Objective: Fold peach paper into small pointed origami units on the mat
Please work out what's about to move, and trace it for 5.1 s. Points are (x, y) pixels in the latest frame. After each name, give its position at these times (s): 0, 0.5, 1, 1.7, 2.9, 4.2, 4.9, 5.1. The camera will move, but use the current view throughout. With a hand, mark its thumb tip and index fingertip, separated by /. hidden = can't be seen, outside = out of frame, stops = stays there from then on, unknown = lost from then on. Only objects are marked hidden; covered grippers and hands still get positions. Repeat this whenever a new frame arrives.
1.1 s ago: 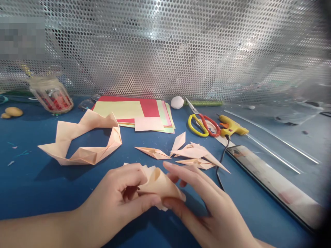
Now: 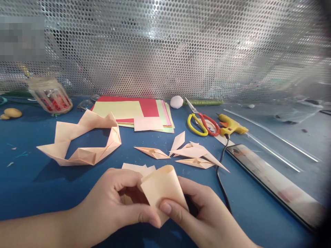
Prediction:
peach paper sheet: (164, 192) (165, 193) (168, 195) (170, 196) (166, 204) (161, 224) (177, 222) (180, 228)
left hand: (167, 220)/(162, 209) (166, 221)/(163, 207) (166, 217)/(157, 213) (164, 202)/(154, 214) (162, 197)/(144, 211) (159, 209)/(155, 192) (159, 213)/(156, 221) (156, 215)/(157, 230)
right hand: (156, 199)/(162, 210) (154, 200)/(155, 209) (153, 204)/(155, 212) (153, 217)/(150, 210) (178, 170)/(186, 191) (162, 212)/(190, 232) (168, 214)/(168, 222) (169, 223)/(176, 235)

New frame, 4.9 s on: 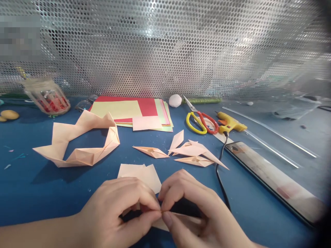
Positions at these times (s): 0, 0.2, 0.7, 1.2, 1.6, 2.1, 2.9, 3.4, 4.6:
peach paper sheet: (176, 222) (179, 227) (151, 185) (155, 181) (158, 178) (145, 146) (187, 176) (205, 122) hidden
pale peach paper rectangle: (147, 123) (147, 123) (147, 123) (147, 123) (147, 123) (147, 123) (147, 123) (147, 123) (164, 129)
left hand: (157, 213)/(154, 221) (155, 215)/(155, 230) (132, 158)/(133, 172) (140, 161)/(139, 161) (152, 166)/(144, 181) (140, 136)/(144, 135) (170, 168)/(170, 144) (170, 148)/(173, 118) (160, 133)/(149, 130)
right hand: (167, 213)/(166, 222) (168, 222)/(175, 234) (170, 192)/(182, 197) (173, 174)/(171, 183) (177, 170)/(174, 168) (166, 187)/(166, 188) (172, 174)/(166, 174) (194, 119)/(191, 121) (193, 188)/(199, 206)

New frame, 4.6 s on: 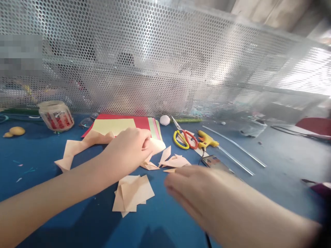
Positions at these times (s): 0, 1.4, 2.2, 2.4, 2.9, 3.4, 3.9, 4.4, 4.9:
pale peach paper rectangle: (156, 146) (153, 197) (157, 192) (157, 190) (156, 189) (160, 180) (163, 176) (163, 177) (164, 183)
left hand: (154, 149)/(146, 146) (155, 199)/(153, 187) (165, 176)/(155, 198) (160, 178)/(149, 192) (158, 186)/(153, 190) (161, 184)/(157, 178) (166, 189)/(156, 184) (166, 190)/(156, 189) (163, 199)/(152, 193)
right hand: (174, 186)/(177, 195) (156, 179)/(156, 184) (157, 180)/(164, 191) (157, 179)/(161, 188) (156, 181)/(155, 179) (158, 177)/(156, 179) (162, 173)/(160, 176) (161, 174)/(160, 176) (169, 171)/(172, 184)

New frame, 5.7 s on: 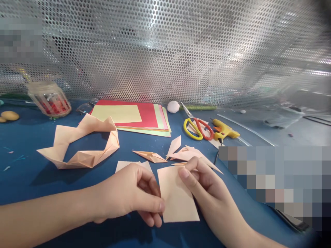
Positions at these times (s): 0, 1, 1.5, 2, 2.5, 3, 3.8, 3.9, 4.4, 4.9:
pale peach paper rectangle: (177, 195) (167, 230) (169, 220) (166, 214) (159, 187) (155, 196) (164, 191) (161, 185) (172, 208) (171, 208)
left hand: (176, 219)/(162, 207) (167, 198)/(153, 213) (168, 187)/(155, 207) (162, 182)/(164, 198) (156, 161)/(151, 178) (158, 166)/(153, 183) (143, 143)/(143, 150) (149, 147)/(147, 153) (169, 192)/(160, 180) (169, 202)/(164, 201)
right hand: (181, 167)/(184, 183) (164, 201)/(167, 198) (163, 194)/(173, 200) (164, 195)/(176, 199) (170, 191)/(178, 194) (169, 187)/(169, 200) (179, 183)/(187, 206) (179, 180)/(186, 202) (180, 189)/(163, 179) (175, 204)/(157, 177)

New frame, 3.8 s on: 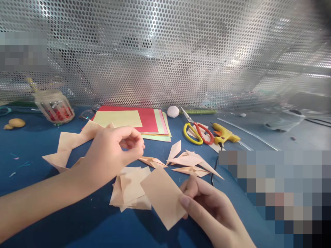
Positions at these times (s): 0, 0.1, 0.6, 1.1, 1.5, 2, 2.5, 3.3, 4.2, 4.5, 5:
pale peach paper rectangle: (164, 197) (161, 190) (171, 214) (171, 214) (165, 217) (166, 216) (166, 216) (170, 210) (168, 201) (169, 199) (167, 195)
left hand: (143, 149)/(143, 155) (149, 153)/(147, 159) (169, 198)/(160, 185) (169, 208)/(164, 207) (169, 199)/(163, 201) (168, 191)/(163, 200) (170, 195)/(167, 198) (172, 192)/(159, 196) (176, 192)/(153, 197) (177, 199)/(160, 196) (171, 192)/(162, 189)
right hand: (178, 189)/(187, 212) (178, 185)/(186, 208) (179, 194)/(163, 184) (174, 209)/(157, 183) (167, 188)/(160, 182) (164, 191)/(166, 200) (163, 195)/(168, 205) (167, 188)/(173, 197) (168, 187)/(171, 198) (169, 187)/(171, 199) (171, 185)/(173, 200)

